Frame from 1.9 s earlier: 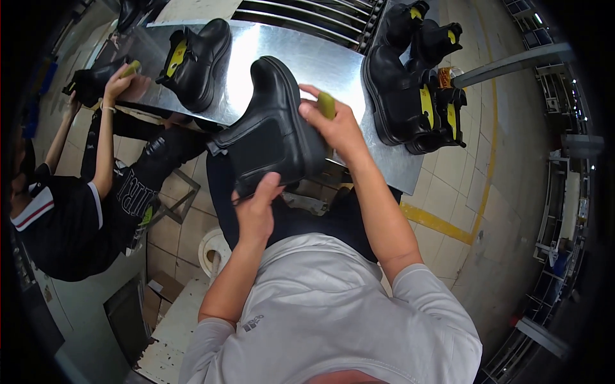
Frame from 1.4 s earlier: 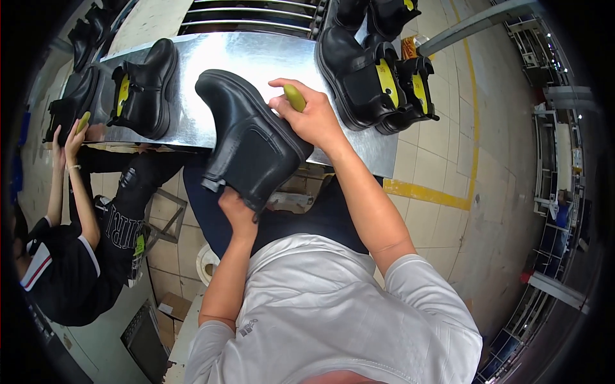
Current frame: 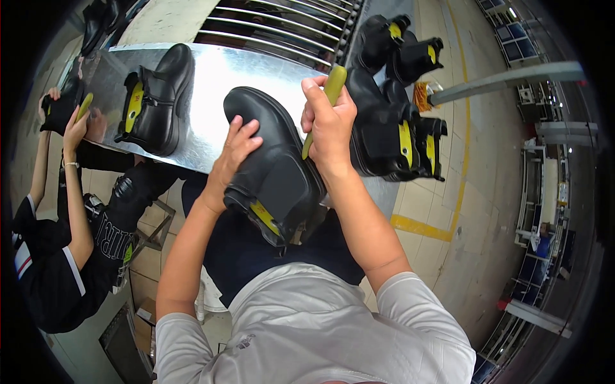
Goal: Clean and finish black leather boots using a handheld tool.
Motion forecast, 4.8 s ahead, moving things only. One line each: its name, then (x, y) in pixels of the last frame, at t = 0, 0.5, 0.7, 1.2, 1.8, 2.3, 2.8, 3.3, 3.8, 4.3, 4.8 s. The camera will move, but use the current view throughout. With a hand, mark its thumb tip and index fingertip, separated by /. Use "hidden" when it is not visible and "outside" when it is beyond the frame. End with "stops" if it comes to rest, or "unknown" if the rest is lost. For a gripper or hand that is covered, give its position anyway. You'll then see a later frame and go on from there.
black leather ankle boot: (274, 165) (276, 158) (277, 160) (280, 161) (263, 208) (248, 220) (250, 219) (241, 218) (228, 203) (218, 180) (246, 150)
yellow-green handheld finishing tool: (324, 110) (278, 56) (256, 49) (259, 40) (385, 165) (332, 155) (302, 137) (240, 110) (310, 129) (272, 103) (334, 119)
left hand: (263, 169)/(260, 140) (265, 179)/(267, 142) (265, 185)/(267, 142) (257, 173)/(266, 138) (257, 223)/(239, 189) (263, 252)/(232, 212) (251, 247)/(236, 227) (253, 242)/(226, 204) (231, 234)/(206, 200) (222, 208)/(211, 193) (219, 134)/(232, 127)
right hand: (306, 81)/(311, 85) (252, 39)/(263, 42) (230, 36)/(242, 38) (241, 16)/(247, 18) (377, 141)/(382, 111) (344, 122)/(313, 116) (312, 104)/(289, 101) (219, 121)/(219, 117) (311, 98)/(300, 102) (242, 103)/(247, 109) (311, 108)/(304, 102)

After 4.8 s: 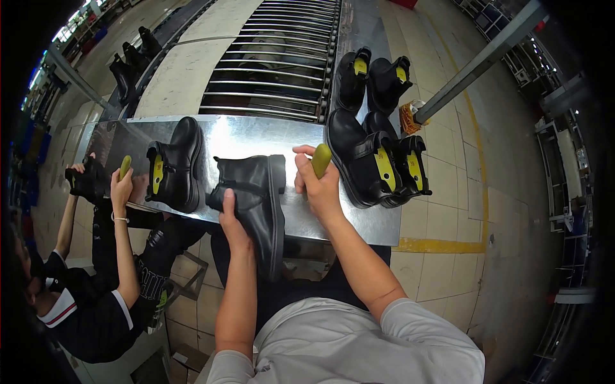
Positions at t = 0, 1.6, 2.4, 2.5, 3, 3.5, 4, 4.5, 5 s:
yellow-green handheld finishing tool: (319, 163) (302, 163) (299, 161) (301, 164) (306, 174) (295, 124) (288, 126) (304, 139) (303, 148)
left hand: (230, 191)/(241, 185) (237, 195)/(241, 191) (237, 197)/(240, 191) (237, 197)/(239, 191) (238, 198)/(240, 192) (240, 197)/(243, 191) stops
right hand: (296, 158)/(292, 155) (291, 142)/(288, 153) (287, 139)/(287, 154) unknown

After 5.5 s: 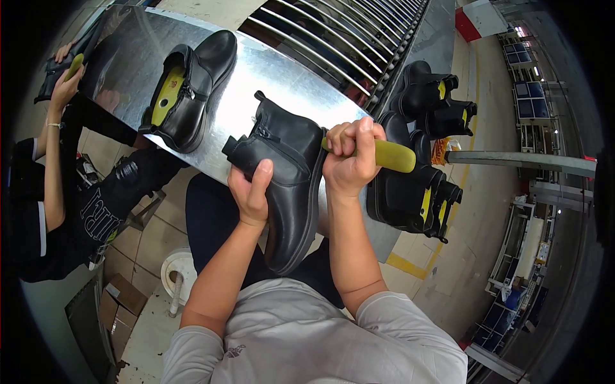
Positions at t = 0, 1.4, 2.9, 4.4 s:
black leather ankle boot: (287, 175) (286, 175) (271, 152) (274, 160)
yellow-green handheld finishing tool: (370, 152) (354, 259) (355, 234) (347, 148)
left hand: (263, 164)/(264, 148) (262, 153)/(264, 149) (257, 142)/(259, 117) (273, 163)/(261, 133)
right hand: (371, 121)/(352, 137) (332, 241)/(327, 251) (347, 226)/(340, 216) (337, 115)/(339, 125)

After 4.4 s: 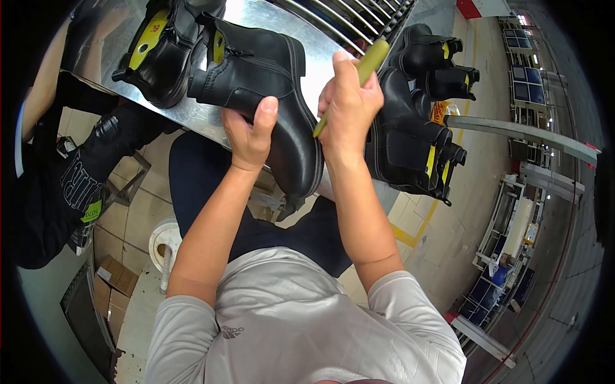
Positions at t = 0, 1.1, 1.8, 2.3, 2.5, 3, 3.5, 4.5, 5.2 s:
black leather ankle boot: (269, 101) (311, 112) (243, 108) (240, 110) (240, 109) (231, 112) (233, 113) (248, 118) (283, 122)
yellow-green handheld finishing tool: (351, 88) (365, 177) (366, 126) (357, 112) (357, 104) (353, 88) (334, 67) (379, 93) (358, 104)
left hand: (269, 103)/(255, 74) (322, 72)/(282, 32) (130, 111)/(160, 64) (125, 105)/(152, 62) (124, 106)/(149, 64) (137, 112)/(135, 88) (136, 105)/(139, 88) (215, 161)/(197, 130) (280, 163)/(258, 155)
right hand: (342, 53)/(342, 65) (356, 159)/(356, 150) (380, 101)/(373, 106) (358, 85)/(356, 86) (355, 78)/(353, 80) (347, 65)/(346, 67) (322, 50)/(318, 49) (390, 70)/(369, 77) (364, 82)/(342, 88)

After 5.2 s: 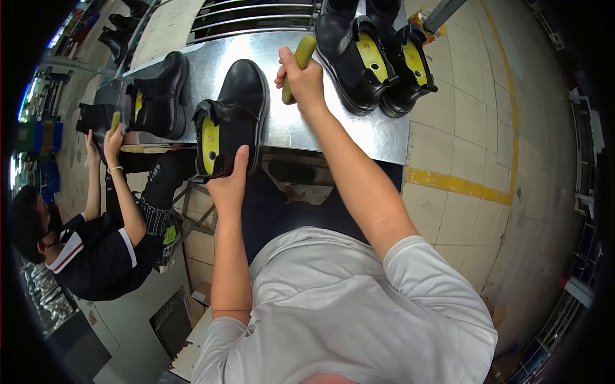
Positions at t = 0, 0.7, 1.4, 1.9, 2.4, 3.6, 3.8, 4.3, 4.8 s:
black leather ankle boot: (234, 117) (139, 310) outside hidden hidden hidden hidden hidden hidden
black leather ankle boot: (159, 98) (159, 98) (159, 98) (159, 98) (159, 98) (224, 135) (227, 133) (224, 131) (221, 126)
yellow-green handheld finishing tool: (298, 68) (299, 66) (301, 69) (297, 88) (310, 103) (320, 102) (320, 100) (320, 102) (306, 87)
left hand: (243, 146)/(234, 148) (153, 330)/(153, 318) outside outside (113, 136)/(121, 125) (157, 170)/(190, 145) (159, 170)/(190, 148) (158, 164)/(193, 144) (150, 157)/(204, 134)
right hand: (280, 51)/(279, 66) (286, 53)/(286, 59) (284, 56)/(285, 61) (276, 76)/(278, 77) (294, 93)/(298, 92) (300, 92)/(302, 92) (301, 90)/(303, 91) (303, 90)/(305, 90) (289, 71)/(294, 68)

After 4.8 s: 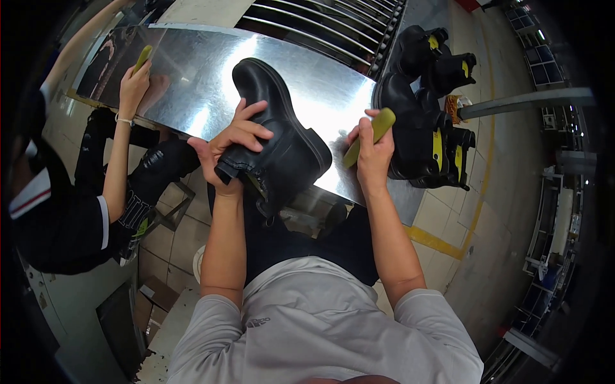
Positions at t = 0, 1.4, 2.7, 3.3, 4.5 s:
yellow-green handheld finishing tool: (368, 138) (320, 76) (337, 101) (364, 134) (367, 124)
left hand: (182, 146)/(262, 147) (190, 139)/(260, 149) (191, 133)/(269, 142) (196, 125)/(274, 136) (202, 124)/(278, 133)
right hand: (362, 117)/(361, 113) (294, 61)/(292, 76) (317, 71)/(326, 76) (363, 101)/(358, 109) (369, 90)/(364, 97)

